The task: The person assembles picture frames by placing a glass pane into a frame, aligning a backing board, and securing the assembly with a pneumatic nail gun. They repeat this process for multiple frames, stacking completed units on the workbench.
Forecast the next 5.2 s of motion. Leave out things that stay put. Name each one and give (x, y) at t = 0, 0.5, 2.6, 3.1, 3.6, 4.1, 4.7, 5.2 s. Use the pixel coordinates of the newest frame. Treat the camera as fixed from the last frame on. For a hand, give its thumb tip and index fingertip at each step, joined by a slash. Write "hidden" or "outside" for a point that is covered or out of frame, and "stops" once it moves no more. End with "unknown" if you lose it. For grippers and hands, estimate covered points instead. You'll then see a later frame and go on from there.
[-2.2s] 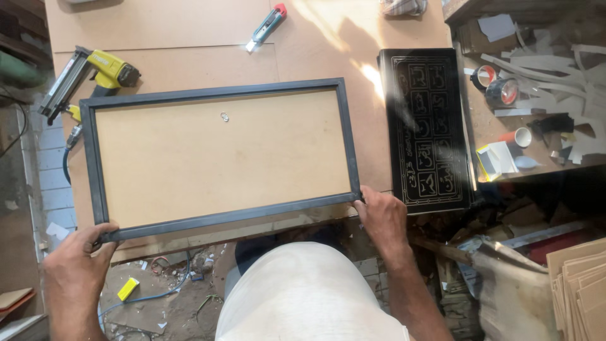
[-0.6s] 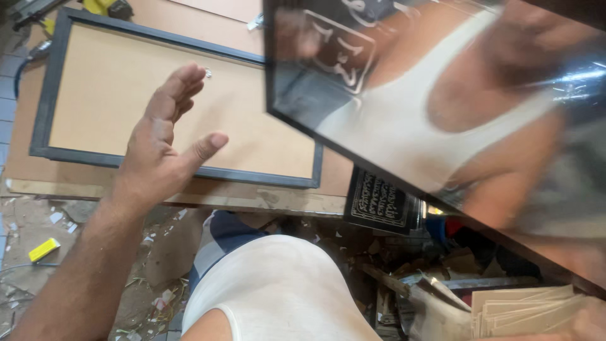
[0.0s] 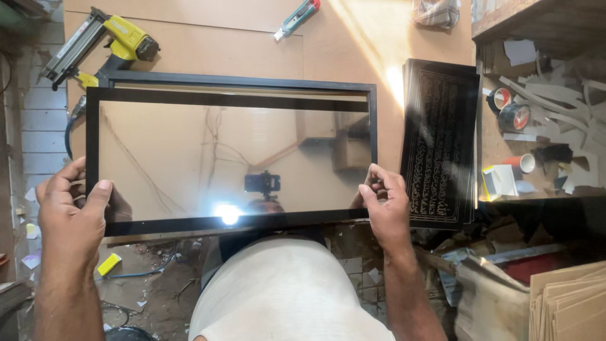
black picture frame: (232, 147) (232, 147) (232, 147) (232, 147) (232, 147) (232, 147) (232, 147) (254, 146)
black-bordered glass pane with calligraphy: (232, 159) (242, 150) hidden hidden hidden (363, 197) hidden hidden
tan backing board with metal hanger: hidden hidden outside outside (588, 319) (542, 173) (263, 160) (255, 149)
left hand: (109, 182)/(89, 162) (136, 179)/(112, 153) unknown
right hand: (363, 187)/(369, 167) (369, 176)/(373, 157) outside outside (537, 319)/(535, 311) (546, 259)/(545, 244) (374, 209)/(391, 188) (367, 204)/(379, 189)

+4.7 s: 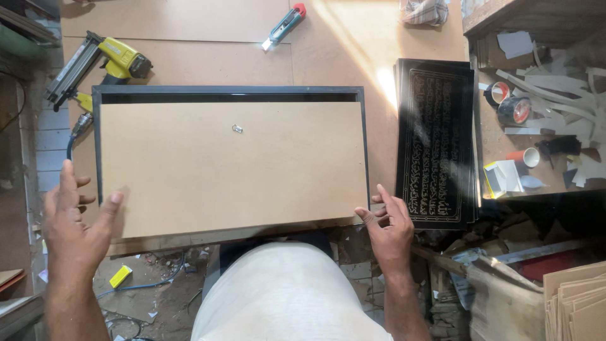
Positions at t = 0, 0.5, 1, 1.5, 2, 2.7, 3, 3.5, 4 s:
tan backing board with metal hanger: (235, 166) (230, 155) (237, 152) stops
yellow pneumatic nail gun: (102, 66) (102, 66) (102, 66) (102, 66) (98, 66) (55, 185) (60, 283) (233, 305) (331, 304)
left hand: (116, 200)/(76, 168) (138, 229)/(104, 198) (141, 235)/(115, 199) (140, 225)/(117, 198) (104, 109)/(71, 78) (63, 201)/(43, 186) (80, 311)/(67, 299) outside outside
right hand: (357, 212)/(375, 189) (351, 208)/(362, 191) (343, 215)/(358, 188) (348, 210)/(361, 188) (319, 231)/(372, 216) (294, 257)/(314, 241) (244, 297)/(254, 275) outside outside/(337, 327)

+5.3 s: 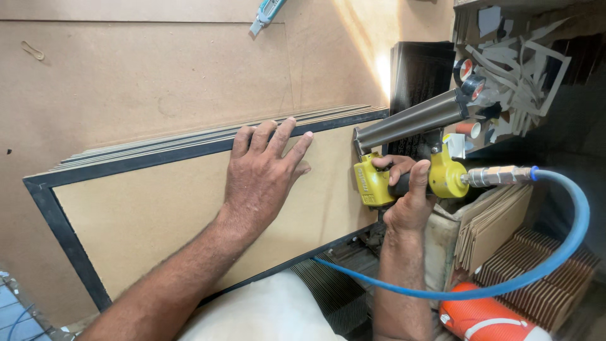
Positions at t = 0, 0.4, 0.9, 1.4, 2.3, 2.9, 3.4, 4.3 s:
yellow pneumatic nail gun: (407, 166) (405, 164) (335, 182) (336, 182) (325, 231) (169, 243) (164, 225) (111, 242)
left hand: (306, 172)/(306, 137) (305, 170)/(306, 135) (278, 175)/(263, 124) (277, 175)/(262, 130) (79, 168)/(69, 145) (82, 175)/(84, 157) (87, 176)/(87, 161) (113, 246)/(52, 221)
right hand: (425, 165)/(398, 175) (419, 156)/(397, 170) (352, 188)/(331, 199) (353, 182)/(334, 199) (327, 213)/(317, 223) (200, 232)/(201, 241) (189, 210)/(192, 226) (123, 257)/(161, 231)

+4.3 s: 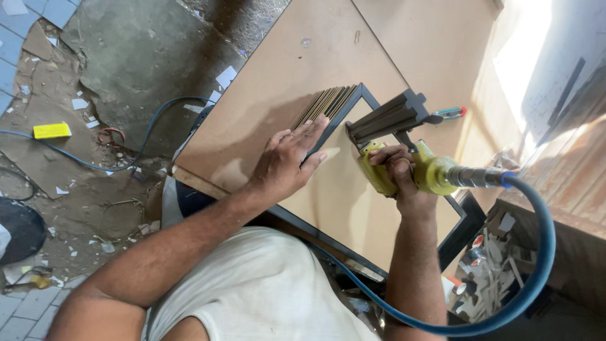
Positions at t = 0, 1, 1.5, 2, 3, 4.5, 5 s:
black picture frame: (365, 185) (365, 185) (328, 167) (338, 143) (354, 211) (347, 193) (347, 193)
tan backing board with metal hanger: (355, 189) (355, 189) (328, 167) (338, 143) (356, 212) (335, 193) (335, 193)
yellow pneumatic nail gun: (398, 153) (357, 190) (408, 264) (447, 336) (459, 324) (454, 221) (432, 241)
left hand: (324, 155)/(324, 117) (286, 193)/(279, 175) (239, 110)/(236, 84) (309, 123)/(307, 88) (417, 192)/(422, 188) (396, 181)/(411, 170) (388, 182)/(407, 171)
right hand: (398, 165)/(391, 171) (355, 200)/(347, 199) (419, 291)/(395, 276) outside/(430, 331) (468, 337)/(444, 322) (463, 218)/(443, 219) (440, 238)/(417, 244)

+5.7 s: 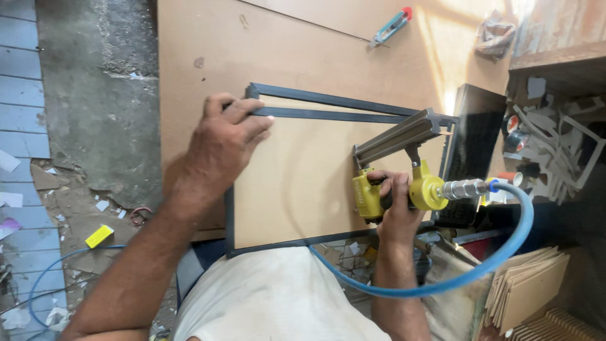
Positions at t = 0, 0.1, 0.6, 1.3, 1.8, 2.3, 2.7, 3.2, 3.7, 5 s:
black picture frame: (327, 180) (327, 180) (327, 180) (327, 180) (327, 180) (327, 180) (327, 180) (337, 141) outside (389, 6)
tan backing board with metal hanger: (327, 180) (327, 180) (327, 180) (327, 180) (327, 180) (327, 180) (327, 180) (337, 142) outside (390, 6)
yellow pneumatic nail gun: (398, 175) (369, 169) (339, 155) (315, 157) (299, 140) (289, 201) (293, 194) (423, 267) (428, 301) (455, 303)
left hand: (266, 134)/(269, 121) (268, 135)/(269, 121) (257, 135)/(267, 120) (253, 166)/(235, 142) (246, 165)/(234, 145) (244, 210)/(236, 202) (245, 210)/(236, 202) (255, 191)/(250, 129) (212, 64)/outside (334, 15)/outside
right hand: (403, 174)/(387, 188) (376, 168)/(353, 172) (345, 150)/(329, 169) (323, 177)/(321, 179) (298, 156)/(310, 158) (293, 229)/(301, 210) (296, 215)/(294, 196) (432, 303)/(404, 272) (439, 326)/(407, 301) (467, 325)/(436, 302)

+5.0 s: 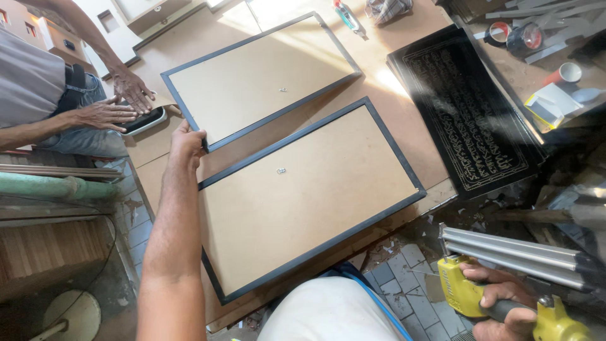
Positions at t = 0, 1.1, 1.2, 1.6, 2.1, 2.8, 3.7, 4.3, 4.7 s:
black picture frame: (260, 78) (265, 102) stops
tan backing board with metal hanger: (260, 78) (265, 102) stops
yellow pneumatic nail gun: (507, 289) (374, 134) (371, 129) (365, 122) (360, 119) (316, 141) (318, 185) (241, 206) (212, 199)
left hand: (209, 123)/(203, 104) (291, 164)/(287, 150) (291, 165)/(288, 151) (299, 175)/(289, 151) (303, 178)/(290, 152) (297, 177)/(266, 145) (284, 170)/(268, 147) (187, 202)/(187, 192) (188, 202)/(186, 196)
right hand: (532, 315)/(487, 298) (379, 132)/(378, 150) (376, 127)/(376, 147) (368, 117)/(371, 137) (360, 115)/(366, 133) (314, 141)/(323, 161) (310, 191)/(324, 203) (229, 219)/(251, 220) (202, 198)/(224, 215)

